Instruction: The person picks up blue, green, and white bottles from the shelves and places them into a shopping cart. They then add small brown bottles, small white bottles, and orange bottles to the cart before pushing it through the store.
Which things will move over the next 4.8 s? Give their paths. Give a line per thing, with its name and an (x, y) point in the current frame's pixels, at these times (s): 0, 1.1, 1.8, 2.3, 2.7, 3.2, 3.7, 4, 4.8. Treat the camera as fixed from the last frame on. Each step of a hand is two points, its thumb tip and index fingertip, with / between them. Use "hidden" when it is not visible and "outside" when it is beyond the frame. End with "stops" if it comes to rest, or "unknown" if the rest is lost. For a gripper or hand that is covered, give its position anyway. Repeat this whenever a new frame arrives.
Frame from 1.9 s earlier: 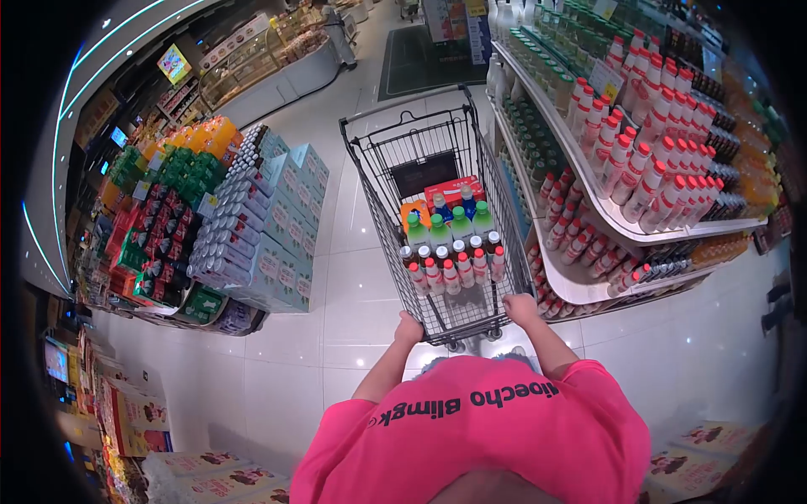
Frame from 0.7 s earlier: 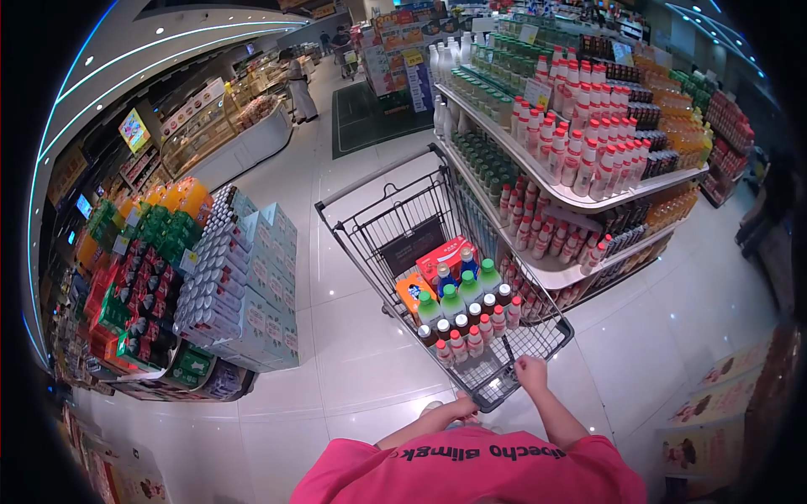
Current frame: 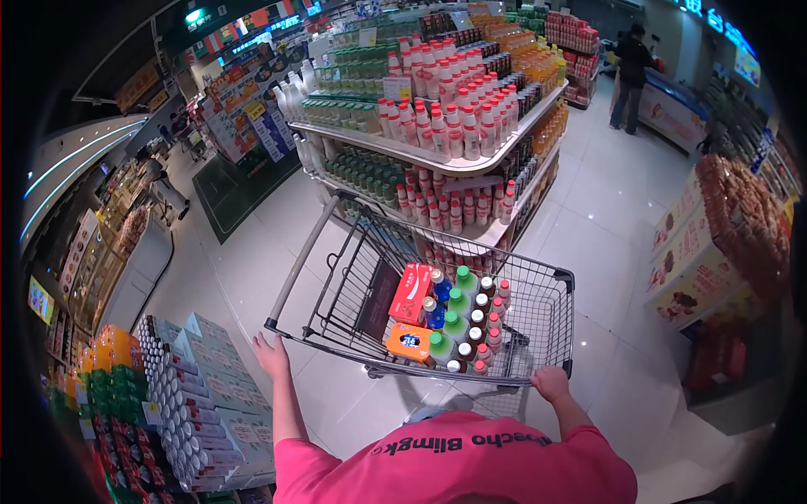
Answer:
metal shopping cart with drinks: (429, 302) (521, 333) (523, 294) (526, 266) (521, 246) (509, 234) (510, 236) (506, 241) (534, 183)
left hand: (276, 337)/(256, 333) (372, 351)/(356, 345) (386, 358)/(374, 361) (406, 355)/(393, 354) (414, 343)/(403, 342) (408, 324)/(397, 322) (411, 323)/(400, 323) (404, 332)/(394, 333) (573, 222)/(557, 224)
right hand: (531, 380)/(540, 379) (565, 364)/(576, 344) (598, 293)/(602, 300) (595, 264)/(598, 268) (591, 241)/(595, 244) (582, 225)/(587, 228) (574, 213)/(581, 218) (570, 210)/(578, 216) (598, 181)/(589, 180)

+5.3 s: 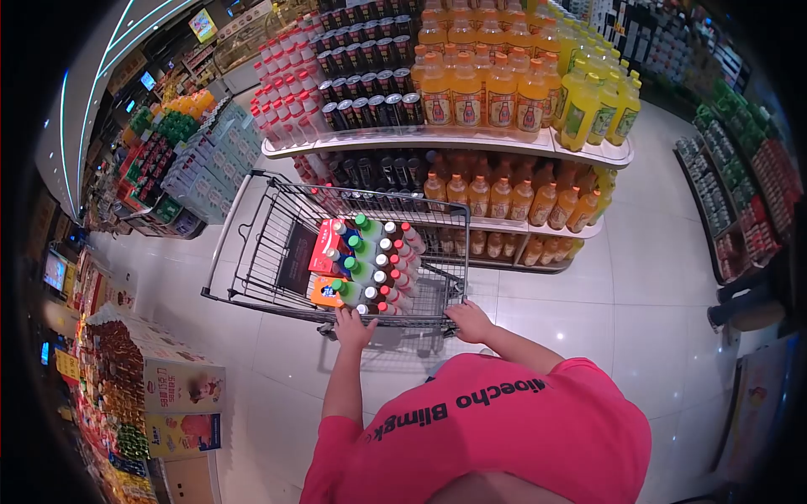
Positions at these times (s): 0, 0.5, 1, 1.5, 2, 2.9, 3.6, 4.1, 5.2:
metal shopping cart with drinks: (347, 262) (354, 256) (370, 249) (366, 257) (359, 261) stops
large orange drink bottle: (501, 94) (501, 94) (501, 94) (501, 94) (501, 94) (507, 93) (517, 91) (531, 105) (449, 238)
large orange drink bottle: (532, 100) (532, 100) (532, 100) (532, 100) (532, 100) (532, 98) (534, 99) (554, 107) (523, 154)
left hand: (375, 322)/(354, 312) (388, 318)/(369, 312) (473, 279)/(457, 283) (459, 277)/(458, 289) (449, 242)/(443, 251) (514, 67)/(507, 66) (526, 76)/(517, 79) (543, 100)/(535, 98) (427, 227)/(425, 234)
right hand: (457, 332)/(447, 314) (462, 323)/(454, 313) (566, 237)/(563, 235) (558, 223)/(554, 222) (558, 156)/(553, 154) (523, 70)/(532, 70) (526, 71)/(532, 76) (549, 87)/(552, 93) (512, 135)/(519, 134)

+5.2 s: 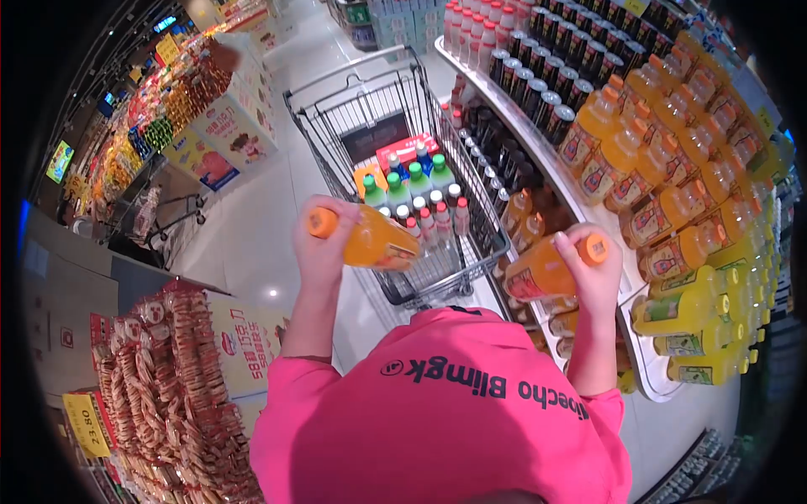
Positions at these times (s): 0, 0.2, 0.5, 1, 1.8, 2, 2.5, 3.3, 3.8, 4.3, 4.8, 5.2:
large orange drink bottle: (368, 239) (341, 251) (373, 233) (390, 241) (393, 250) (394, 251) (394, 255) stops
large orange drink bottle: (550, 267) (516, 250) (452, 218) (419, 239) stops
left hand: (354, 210)/(343, 213) (328, 221)/(318, 229) (366, 209)/(357, 214) (396, 232)/(389, 231) (396, 247)/(387, 238) (394, 250)/(387, 239) (394, 256)/(386, 245) (627, 250)/(633, 222) (720, 325)/(718, 315) (721, 320)/(718, 310) (713, 328)/(714, 315) (712, 316)/(716, 304)
right hand: (557, 237)/(569, 246) (521, 216)/(532, 224) (437, 202)/(448, 202) (409, 238)/(413, 231) (421, 252)/(418, 228) (421, 253)/(421, 228) (449, 270)/(447, 263) (675, 350)/(680, 342) (728, 329)/(731, 323) (729, 332)/(731, 328) (720, 328)/(723, 320) (721, 321)/(726, 321)

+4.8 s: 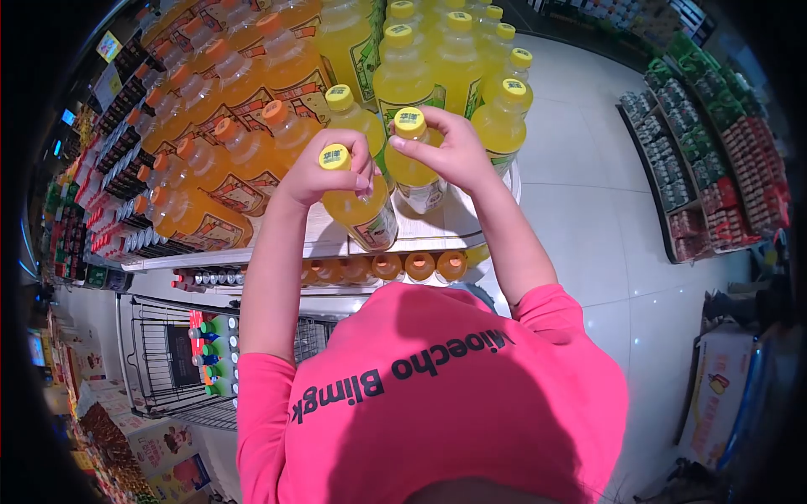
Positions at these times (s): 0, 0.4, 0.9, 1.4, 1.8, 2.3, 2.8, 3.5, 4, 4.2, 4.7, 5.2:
metal shopping cart with drinks: (212, 355) (212, 355) (212, 355) (212, 355) (212, 355) (212, 355) (212, 355) (212, 355) (218, 373) (215, 371) (222, 372) (221, 372)
large yellow drink bottle: (361, 204) (364, 202) (363, 205) (336, 310) (213, 379) (226, 356) (254, 355) (249, 359) stops
large yellow drink bottle: (417, 166) (414, 167) (413, 183) (354, 290) (187, 375) (207, 358) (235, 346) (236, 342) (239, 342) (239, 342) (247, 339) (248, 338)
left hand: (365, 183)/(350, 172) (365, 163)/(351, 151) (373, 177)/(361, 164) (350, 327)/(322, 315) (189, 377)/(188, 382) (215, 358)/(213, 361) (253, 351)/(248, 352) (254, 355)/(242, 355) (249, 383)/(236, 376) (227, 432)/(217, 443) (240, 425)/(237, 427) (242, 425)/(238, 426)
right hand: (396, 144)/(398, 126) (384, 142)/(399, 124) (395, 167)/(401, 156) (377, 313)/(379, 261) (198, 381)/(187, 361) (216, 363)/(207, 352) (244, 350)/(237, 339) (256, 341)/(237, 331) (275, 352)/(278, 350) (279, 353)/(285, 349) stops

